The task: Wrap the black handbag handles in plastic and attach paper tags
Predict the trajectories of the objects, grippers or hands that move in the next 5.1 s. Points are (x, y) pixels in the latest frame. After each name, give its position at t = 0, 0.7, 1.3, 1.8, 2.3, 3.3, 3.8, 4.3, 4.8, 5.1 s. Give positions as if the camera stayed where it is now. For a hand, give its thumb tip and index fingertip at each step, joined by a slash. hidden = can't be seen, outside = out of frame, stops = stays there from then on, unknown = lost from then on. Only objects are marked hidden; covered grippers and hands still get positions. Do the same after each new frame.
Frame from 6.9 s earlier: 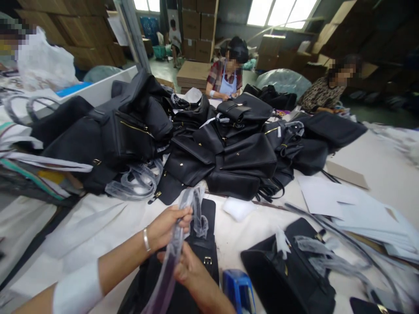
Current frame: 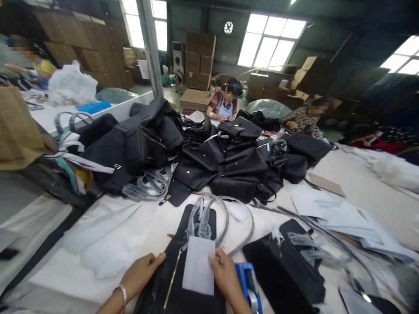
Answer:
black handbag with plastic-wrapped straps: (187, 275) (188, 272) (186, 269) (189, 269) (194, 270) (195, 275) (197, 274) (192, 268) (193, 263) (190, 269)
white wrapping paper sheet: (199, 264) (170, 283) (161, 266) (166, 261) (169, 258) (166, 271) (169, 268) (167, 264) (168, 261) (170, 270)
left hand: (161, 257)/(155, 271) (171, 266)/(177, 254) (167, 258)/(172, 246) (174, 256)/(178, 249) unknown
right hand: (209, 257)/(209, 263) (175, 278)/(170, 257) (169, 270)/(169, 251) (179, 254)/(180, 243) (177, 251)/(179, 242) (178, 249)/(180, 246) (178, 249)/(179, 244) (189, 250)/(183, 245) (178, 252)/(173, 248) (182, 252)/(176, 254)

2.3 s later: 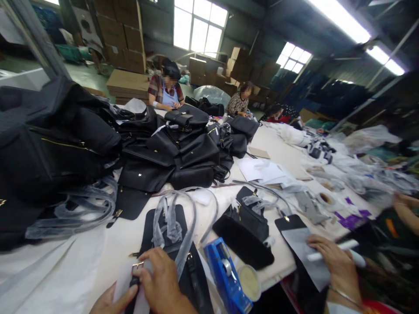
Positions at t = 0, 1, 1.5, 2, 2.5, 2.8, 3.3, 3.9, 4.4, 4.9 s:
white wrapping paper sheet: (131, 286) (130, 302) (134, 297) (130, 295) (131, 290) (137, 297) (141, 290) (138, 295) (140, 298) (137, 301)
right hand: (141, 271)/(141, 260) (142, 269)/(144, 264) (142, 268)/(142, 262) (156, 263)/(148, 260) (142, 273)/(136, 271) (148, 269)/(142, 275) (155, 263)/(154, 258) (155, 261)/(156, 256) (158, 256)/(156, 251) (157, 268)/(147, 267)

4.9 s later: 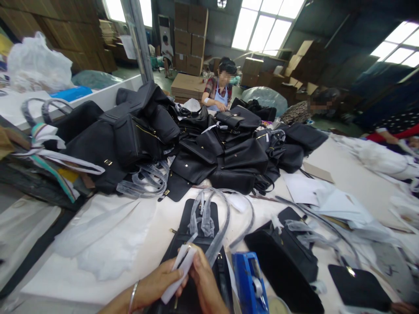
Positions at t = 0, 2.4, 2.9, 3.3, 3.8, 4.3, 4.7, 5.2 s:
black handbag with plastic-wrapped straps: (198, 264) (212, 252) (206, 267) (212, 260) (210, 263) (209, 260) (208, 265) (207, 265)
white wrapping paper sheet: (179, 272) (195, 254) (188, 265) (192, 262) stops
right hand: (198, 254)/(188, 248) (210, 262)/(208, 259) (201, 265)/(201, 257) (200, 258)/(201, 252) (203, 257)/(202, 252) (204, 256)/(203, 254) (204, 253)/(203, 255) (202, 252)/(200, 254)

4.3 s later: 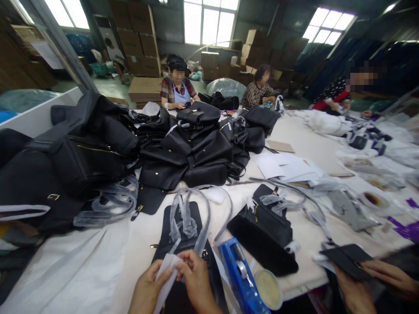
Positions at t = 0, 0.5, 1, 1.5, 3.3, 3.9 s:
white wrapping paper sheet: (166, 278) (167, 278) (167, 278) (174, 270) hidden hidden
piece of clear tape: hidden hidden hidden hidden (257, 302) outside
left hand: (175, 266)/(176, 267) (174, 266)/(175, 269) (174, 266)/(171, 275) (169, 274)/(176, 264) unknown
right hand: (179, 264)/(178, 261) (178, 260)/(179, 262) (175, 260)/(176, 263) (176, 257)/(179, 259) (265, 306)/(266, 310) outside

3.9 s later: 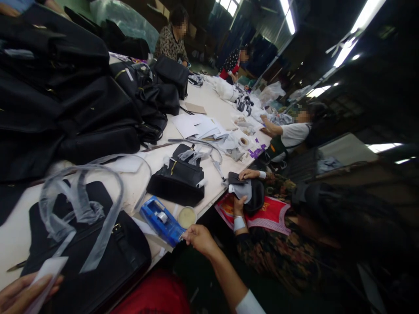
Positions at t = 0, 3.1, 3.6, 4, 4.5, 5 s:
black handbag with plastic-wrapped straps: hidden (66, 272) (51, 272) (42, 264) (38, 261) (38, 283)
white wrapping paper sheet: hidden (16, 309) (13, 302) outside outside outside
piece of clear tape: (181, 235) hidden (30, 279) (38, 270) (34, 253) (5, 286)

